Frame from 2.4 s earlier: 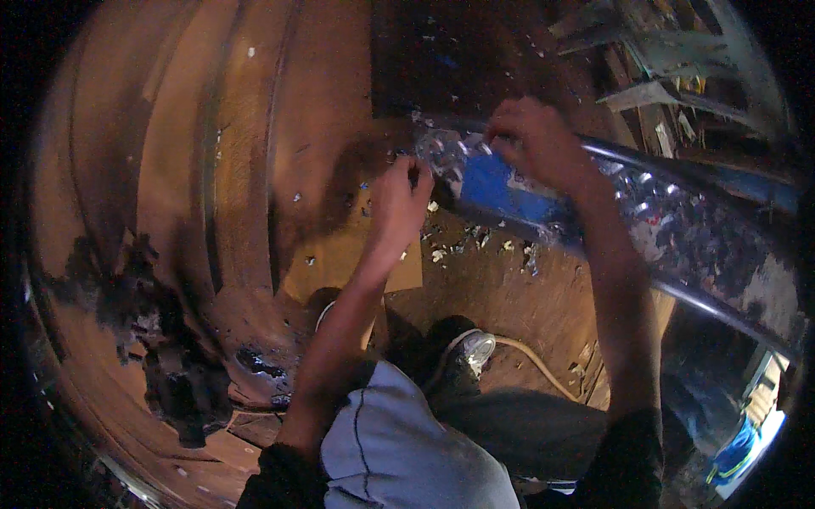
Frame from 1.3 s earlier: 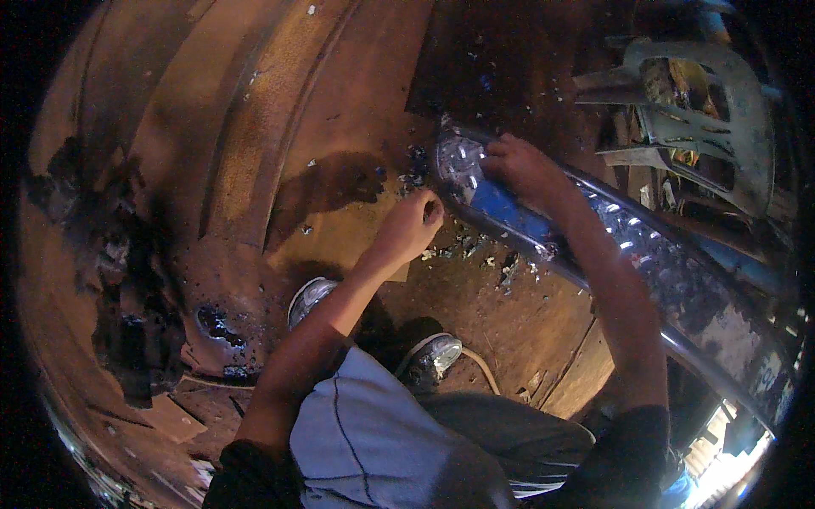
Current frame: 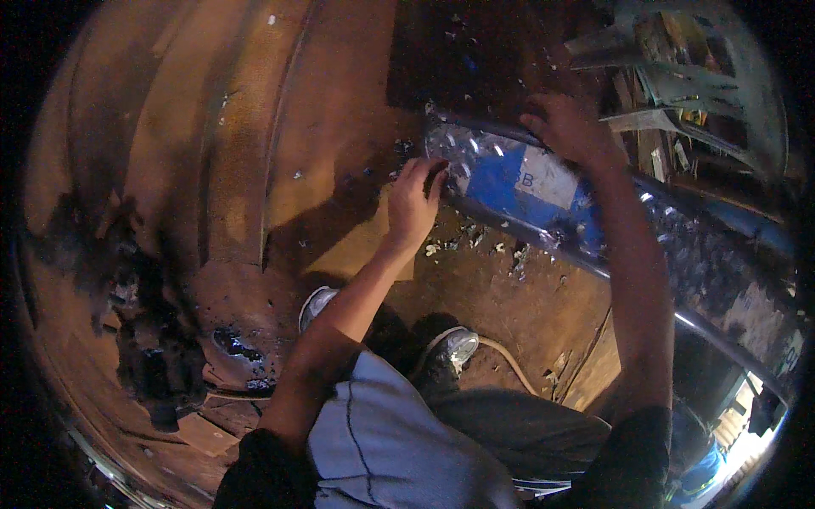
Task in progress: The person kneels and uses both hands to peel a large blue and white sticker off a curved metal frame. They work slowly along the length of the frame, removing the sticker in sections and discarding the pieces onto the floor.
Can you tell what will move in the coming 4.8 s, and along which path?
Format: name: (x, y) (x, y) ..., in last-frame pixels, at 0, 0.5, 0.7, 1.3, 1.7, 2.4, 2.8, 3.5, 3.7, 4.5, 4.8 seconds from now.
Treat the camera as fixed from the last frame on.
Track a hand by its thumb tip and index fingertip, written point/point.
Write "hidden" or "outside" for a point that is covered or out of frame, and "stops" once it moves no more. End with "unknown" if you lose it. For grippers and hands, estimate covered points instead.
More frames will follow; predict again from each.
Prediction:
left hand: (439, 173)/(440, 160) (439, 177)/(441, 163) (438, 176)/(440, 163) (434, 172)/(436, 162) (428, 170)/(428, 159) (419, 163)/(431, 148) (421, 159)/(428, 146) (406, 173)/(419, 152) (394, 163)/(406, 148) (403, 169)/(406, 139) (404, 164)/(404, 145)
right hand: (517, 114)/(524, 112) (512, 118)/(540, 146) (512, 120)/(539, 149) (511, 117)/(533, 143) (511, 118)/(537, 144) (510, 116)/(531, 143) (509, 115)/(533, 141) (497, 120)/(512, 130) (489, 119)/(502, 124) (481, 114)/(492, 118) (487, 112)/(496, 110)

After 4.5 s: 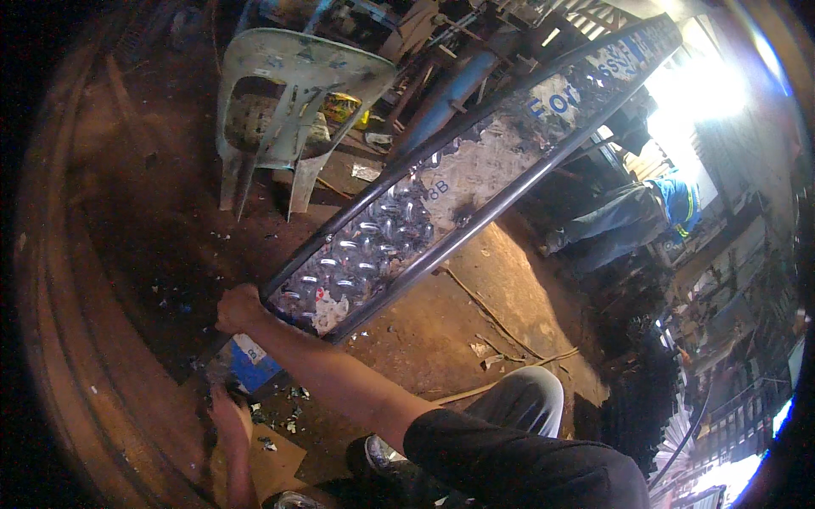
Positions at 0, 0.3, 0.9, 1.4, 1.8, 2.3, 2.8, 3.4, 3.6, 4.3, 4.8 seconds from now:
blue and white sticker film: (478, 165) (478, 165) (478, 165) (478, 165) (463, 167) (477, 163) (469, 168) (476, 164) (473, 169) (473, 168) (453, 171)
left hand: (236, 399)/(217, 382) (230, 398)/(218, 388) (341, 251)/(346, 228) (447, 157)/(445, 144) (415, 157)/(424, 149) (440, 164)/(446, 149) (423, 163)/(438, 150) (448, 161)/(455, 137) (444, 156)/(451, 148) (434, 158)/(446, 140) (409, 172)/(415, 160)
right hand: (223, 326)/(232, 317) (219, 325)/(224, 315) (606, 163)/(599, 153) (549, 133)/(536, 130) (540, 133)/(530, 134) (543, 140)/(533, 141) (543, 136)/(534, 137) (547, 131)/(536, 132) (550, 129)/(538, 129) (545, 131)/(534, 132) (528, 144)/(512, 147)

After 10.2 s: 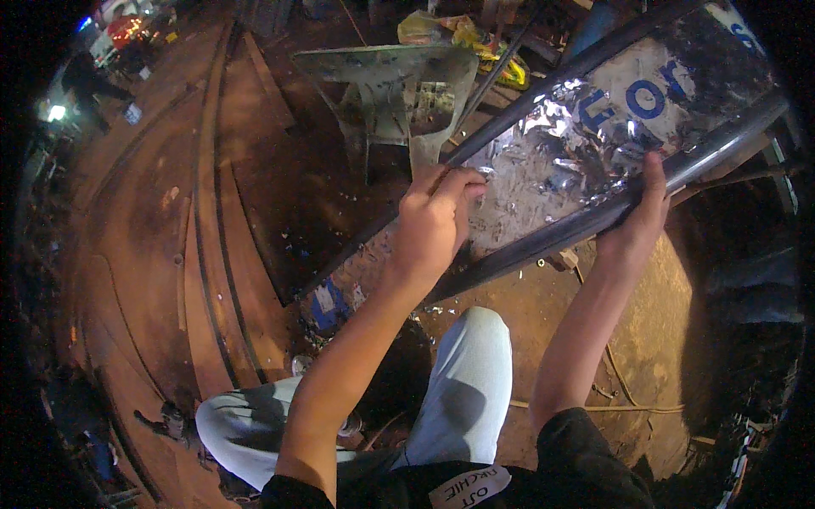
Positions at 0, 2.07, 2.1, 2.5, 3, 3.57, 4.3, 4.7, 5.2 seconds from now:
blue and white sticker film: (522, 193) (530, 200) (530, 199) (526, 190) (506, 217) (469, 221) (477, 218) stops
left hand: (468, 187)/(474, 176) (475, 196)/(486, 189) (475, 196)/(485, 190) (462, 198)/(468, 170) (475, 193)/(483, 176) (423, 183)/(429, 176) (444, 211)/(447, 199) (449, 203)/(446, 196) (435, 205)/(434, 198)
right hand: (647, 149)/(645, 142) (650, 153)/(649, 148) (651, 154)/(649, 148) (658, 153)/(677, 149) (505, 193)/(502, 174) (499, 204)/(492, 181) (504, 204)/(500, 185) (512, 202)/(500, 181) (512, 207)/(499, 182)

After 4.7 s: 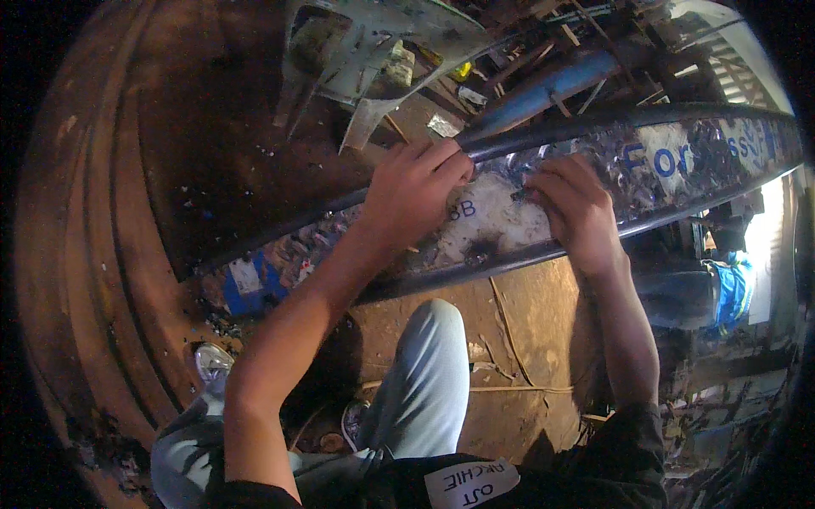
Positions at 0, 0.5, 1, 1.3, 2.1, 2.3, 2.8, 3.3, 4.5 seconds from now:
blue and white sticker film: (497, 210) (496, 209) (469, 217) (463, 217) (464, 215) (459, 216) (467, 214) (473, 212) (477, 218)
left hand: (456, 184)/(458, 176) (440, 182)/(442, 175) (431, 180)/(432, 167) (429, 178)/(427, 162) (428, 181)/(429, 162) (431, 180)/(431, 163) (432, 182)/(432, 155) stops
right hand: (535, 202)/(532, 179) (537, 207)/(532, 181) (478, 194)/(472, 175) (470, 194)/(463, 177) (480, 185)/(473, 171) (473, 193)/(465, 180) (476, 200)/(454, 183) (485, 195)/(461, 183) (473, 200)/(448, 194)

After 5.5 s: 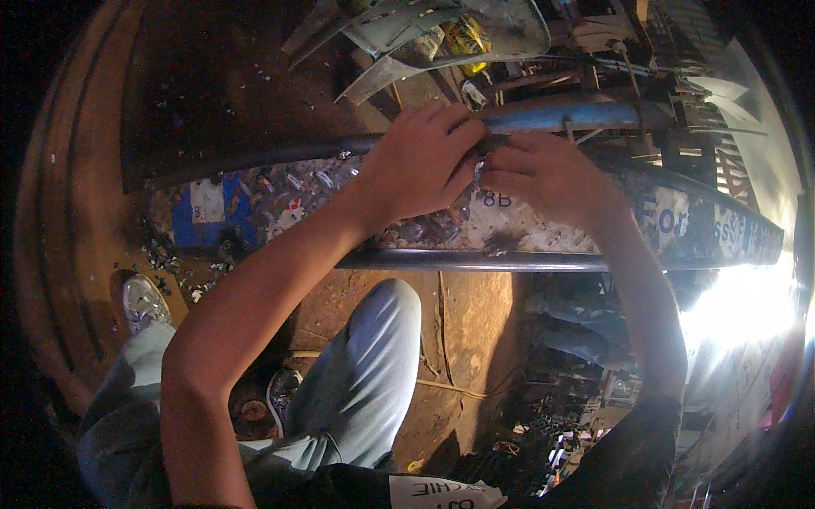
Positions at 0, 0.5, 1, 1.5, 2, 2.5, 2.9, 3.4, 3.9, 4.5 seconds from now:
right hand: (507, 193)/(485, 179) (509, 195)/(486, 181) (504, 197)/(484, 179) (509, 200)/(490, 184) (506, 194)/(484, 178) (510, 210)/(486, 192) (505, 204)/(496, 185) (502, 211)/(481, 188) (514, 206)/(499, 189) (506, 199)/(484, 184)

